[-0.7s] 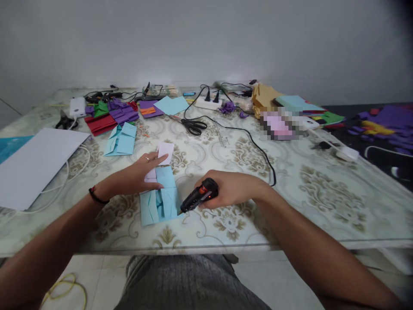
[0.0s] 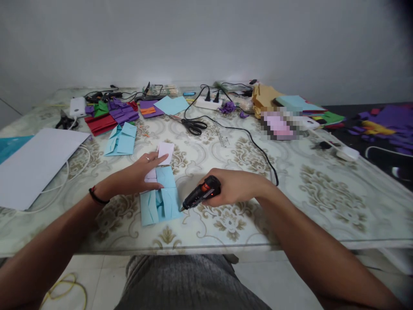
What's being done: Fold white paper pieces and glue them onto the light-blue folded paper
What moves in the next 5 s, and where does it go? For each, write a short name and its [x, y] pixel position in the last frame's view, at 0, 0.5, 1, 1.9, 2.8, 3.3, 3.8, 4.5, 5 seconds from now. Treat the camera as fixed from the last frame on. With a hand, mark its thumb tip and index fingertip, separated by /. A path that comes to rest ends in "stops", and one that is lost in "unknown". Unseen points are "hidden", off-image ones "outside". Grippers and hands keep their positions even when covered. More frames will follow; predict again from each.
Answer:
black hot glue gun: [205, 190] [202, 186] [197, 183] [197, 181] [201, 180] [201, 183] [199, 196] [199, 183] [202, 184]
right hand: [207, 204]/[212, 202] [201, 201]/[205, 199] [195, 197]/[194, 197] [191, 194]/[185, 189] [196, 194]/[196, 191] [196, 197]/[200, 195] [197, 211]/[202, 208] [198, 196]/[199, 196] [196, 198]/[202, 195]

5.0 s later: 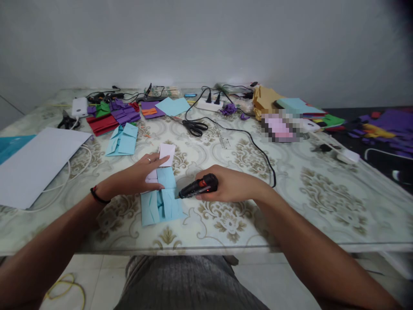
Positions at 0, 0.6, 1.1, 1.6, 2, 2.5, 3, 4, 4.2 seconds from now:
black hot glue gun: [203, 185] [205, 158] [196, 158] stops
folded white paper piece: [166, 154] [165, 151] [181, 166] [175, 188] [180, 181] [181, 199] [171, 206] stops
left hand: [163, 187]/[168, 156] [164, 176]/[166, 153] [165, 174]/[177, 171] [168, 179]/[174, 181] [165, 172]/[170, 160] [160, 209]/[169, 172] [161, 208]/[168, 175] [161, 208]/[168, 178] [161, 208]/[168, 179]
right hand: [197, 199]/[202, 196] [206, 168]/[208, 161] [194, 162]/[186, 161] [180, 195]/[178, 178] [182, 180]/[186, 174] [181, 195]/[182, 190] [173, 201]/[171, 199] [172, 220]/[166, 202] [173, 221]/[165, 205]

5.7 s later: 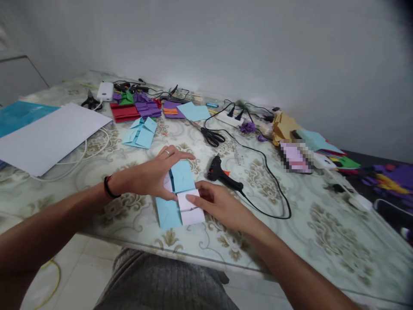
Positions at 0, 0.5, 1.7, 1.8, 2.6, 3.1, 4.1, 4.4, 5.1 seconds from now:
folded white paper piece: [191, 208] [210, 192] [216, 191] [216, 185] [206, 183] [206, 182] [204, 185] [206, 185] [197, 198]
light-blue folded paper: [176, 194] [188, 198] [189, 200] [191, 196] [188, 199] [189, 199] [188, 201] [189, 202] [184, 220]
left hand: [177, 198]/[195, 159] [189, 182]/[189, 170] [192, 183]/[200, 176] [191, 179]/[199, 172] [194, 182]/[201, 173] [195, 180]/[201, 171] [194, 185]/[179, 194] unknown
right hand: [187, 196]/[190, 196] [200, 186]/[202, 179] [205, 190]/[209, 173] [214, 187]/[216, 169] [212, 180]/[212, 169] [213, 179]/[213, 169] [213, 179]/[222, 190] [213, 178]/[223, 190] [193, 200]/[204, 207]

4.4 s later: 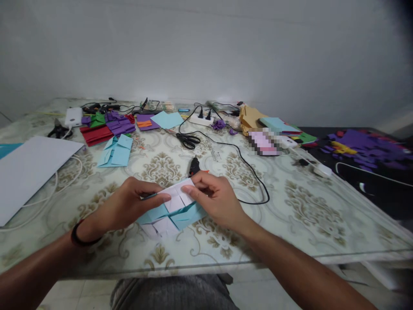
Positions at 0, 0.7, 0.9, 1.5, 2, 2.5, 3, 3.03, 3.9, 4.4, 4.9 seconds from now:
folded white paper piece: [178, 195] [173, 209] [170, 206] [167, 204] [167, 206] [165, 211] [164, 212] [164, 212] [166, 210] [164, 205] [165, 201]
light-blue folded paper: [168, 214] [167, 234] [165, 231] [171, 229] [173, 231] [172, 235] [171, 236] [171, 236] [174, 234] [169, 230] [167, 226]
right hand: [183, 186]/[195, 195] [168, 212]/[183, 216] [170, 208]/[181, 215] [173, 201]/[187, 210] [178, 202]/[183, 211] [173, 209]/[185, 213] [174, 212]/[184, 212] [174, 212]/[183, 212] [173, 203]/[185, 209] [171, 210]/[183, 211] [171, 206]/[187, 211]

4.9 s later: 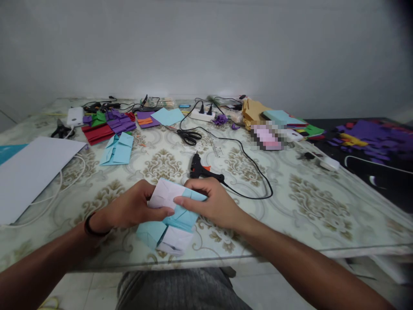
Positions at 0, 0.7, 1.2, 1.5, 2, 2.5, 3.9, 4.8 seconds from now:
folded white paper piece: [166, 197] [172, 185] [169, 194] [169, 198] [162, 192] stops
light-blue folded paper: [168, 221] [174, 211] [173, 219] [172, 221] [167, 219] [166, 220] stops
left hand: [172, 213]/[162, 215] [165, 193]/[149, 209] [172, 204]/[164, 218] [172, 207]/[160, 218] [168, 198]/[158, 214] [168, 199]/[158, 214] [168, 200]/[155, 215] [168, 200]/[154, 214]
right hand: [172, 201]/[188, 206] [180, 187]/[189, 194] [176, 196]/[193, 201] [176, 200]/[193, 206] [184, 197]/[181, 179] [184, 196]/[179, 180] [182, 199]/[177, 182] [183, 196]/[181, 183]

